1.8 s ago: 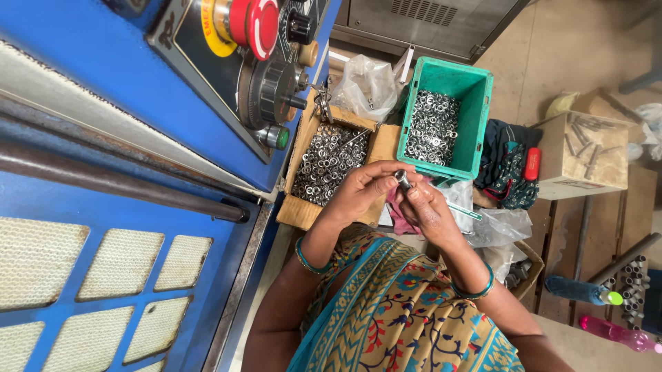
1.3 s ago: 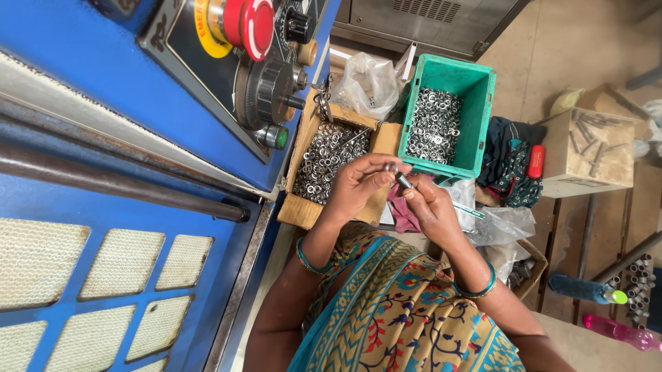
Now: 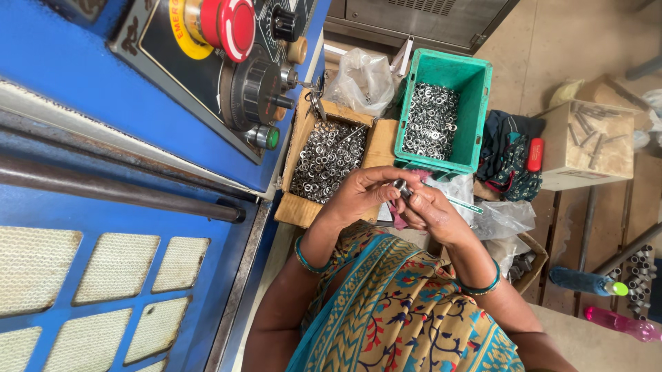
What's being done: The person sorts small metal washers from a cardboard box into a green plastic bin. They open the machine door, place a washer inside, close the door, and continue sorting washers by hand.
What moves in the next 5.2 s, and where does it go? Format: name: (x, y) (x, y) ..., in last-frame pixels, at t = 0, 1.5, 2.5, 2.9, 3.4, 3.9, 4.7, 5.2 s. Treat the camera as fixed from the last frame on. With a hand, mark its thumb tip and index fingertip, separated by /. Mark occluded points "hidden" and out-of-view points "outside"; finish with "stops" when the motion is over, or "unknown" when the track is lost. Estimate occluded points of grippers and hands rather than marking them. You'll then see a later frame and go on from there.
cylindrical steel gauge pin: (404, 190) (411, 195) (411, 215) (410, 205) (415, 190) (411, 215) (415, 193) (419, 178)
small metal washer: (399, 184) (403, 189) (407, 206) (407, 199) (408, 182) (407, 207) (411, 187) hidden
left hand: (394, 192)/(412, 177) (404, 201)/(410, 183) (399, 215)/(423, 200) (404, 208)/(422, 199) (410, 191)/(422, 175) (404, 217)/(424, 208) (408, 197)/(420, 180) (390, 166)/(409, 160)
right hand: (415, 194)/(401, 208) (405, 205)/(407, 191) (428, 211)/(411, 233) (428, 211)/(406, 225) (411, 199)/(412, 189) (432, 218)/(406, 235) (409, 200)/(406, 190) (422, 189)/(416, 196)

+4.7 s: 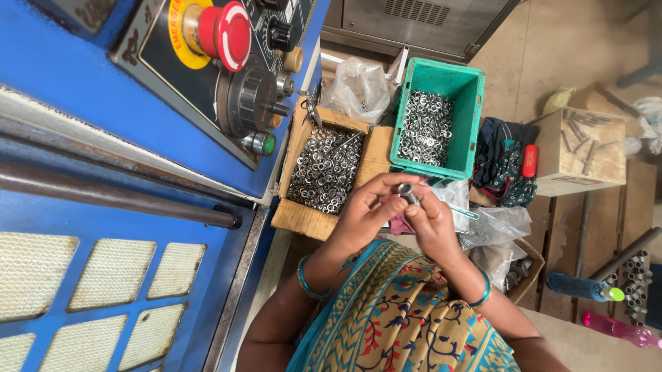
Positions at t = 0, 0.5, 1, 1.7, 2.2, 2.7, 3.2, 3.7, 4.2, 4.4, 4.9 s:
cylindrical steel gauge pin: (410, 195) (413, 180) (432, 170) (397, 201) (393, 208) hidden hidden hidden hidden hidden hidden
left hand: (402, 199)/(413, 182) (384, 169)/(403, 163) (354, 160)/(356, 170) (335, 184)/(338, 183) (330, 190)/(328, 185) (323, 174)/(323, 169) (330, 186)/(332, 173) (328, 185)/(326, 184) (334, 181)/(331, 174) stops
right hand: (403, 202)/(400, 192) (416, 192)/(411, 199) (430, 178)/(421, 186) (384, 199)/(401, 199) (389, 182)/(391, 179) (345, 180)/(334, 166) (345, 170)/(323, 149) (337, 175)/(327, 163) (323, 173)/(317, 170) (324, 174)/(318, 170) (327, 168)/(321, 168)

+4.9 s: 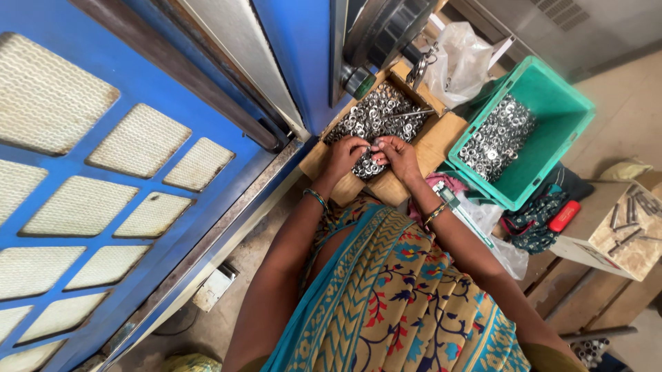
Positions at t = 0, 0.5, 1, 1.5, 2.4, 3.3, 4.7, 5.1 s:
right hand: (373, 131)/(366, 128) (370, 133)/(368, 131) (372, 133)/(368, 124) (364, 145)/(359, 138) (358, 150)/(361, 144) (362, 151)/(362, 146) stops

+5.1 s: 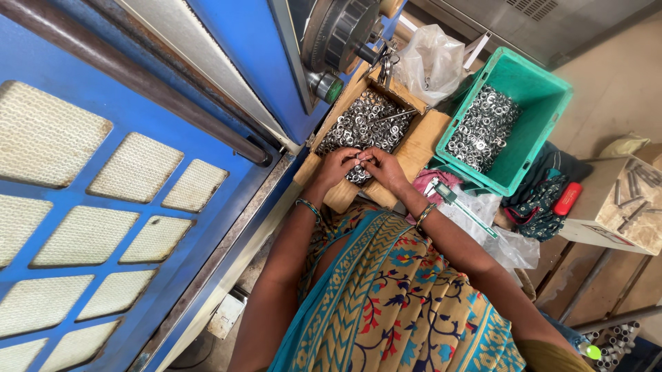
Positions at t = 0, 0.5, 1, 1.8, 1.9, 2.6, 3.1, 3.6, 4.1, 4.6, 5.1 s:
left hand: (365, 157)/(367, 145) (364, 155)/(365, 146) (367, 151)/(367, 146) (361, 154)/(358, 151) (356, 159)/(357, 155) (349, 167)/(346, 154) stops

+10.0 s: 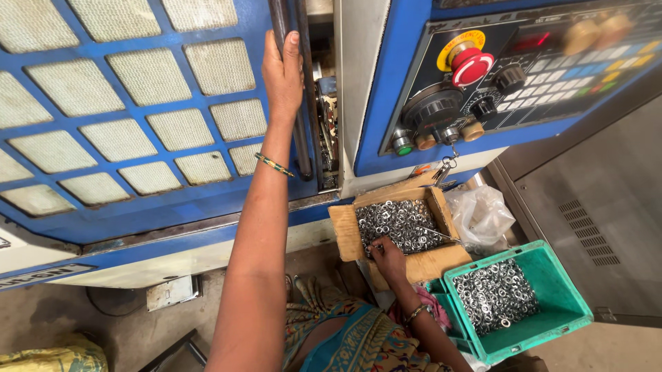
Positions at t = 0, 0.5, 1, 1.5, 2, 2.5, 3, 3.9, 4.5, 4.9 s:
left hand: (294, 28)/(298, 38) (302, 29)/(298, 39) (302, 35)/(294, 44) (304, 31)/(296, 48) (305, 32)/(298, 47) (303, 31)/(295, 47) (303, 34)/(295, 50) (305, 35)/(297, 51) (309, 36)/(303, 47) (318, 36)/(310, 46)

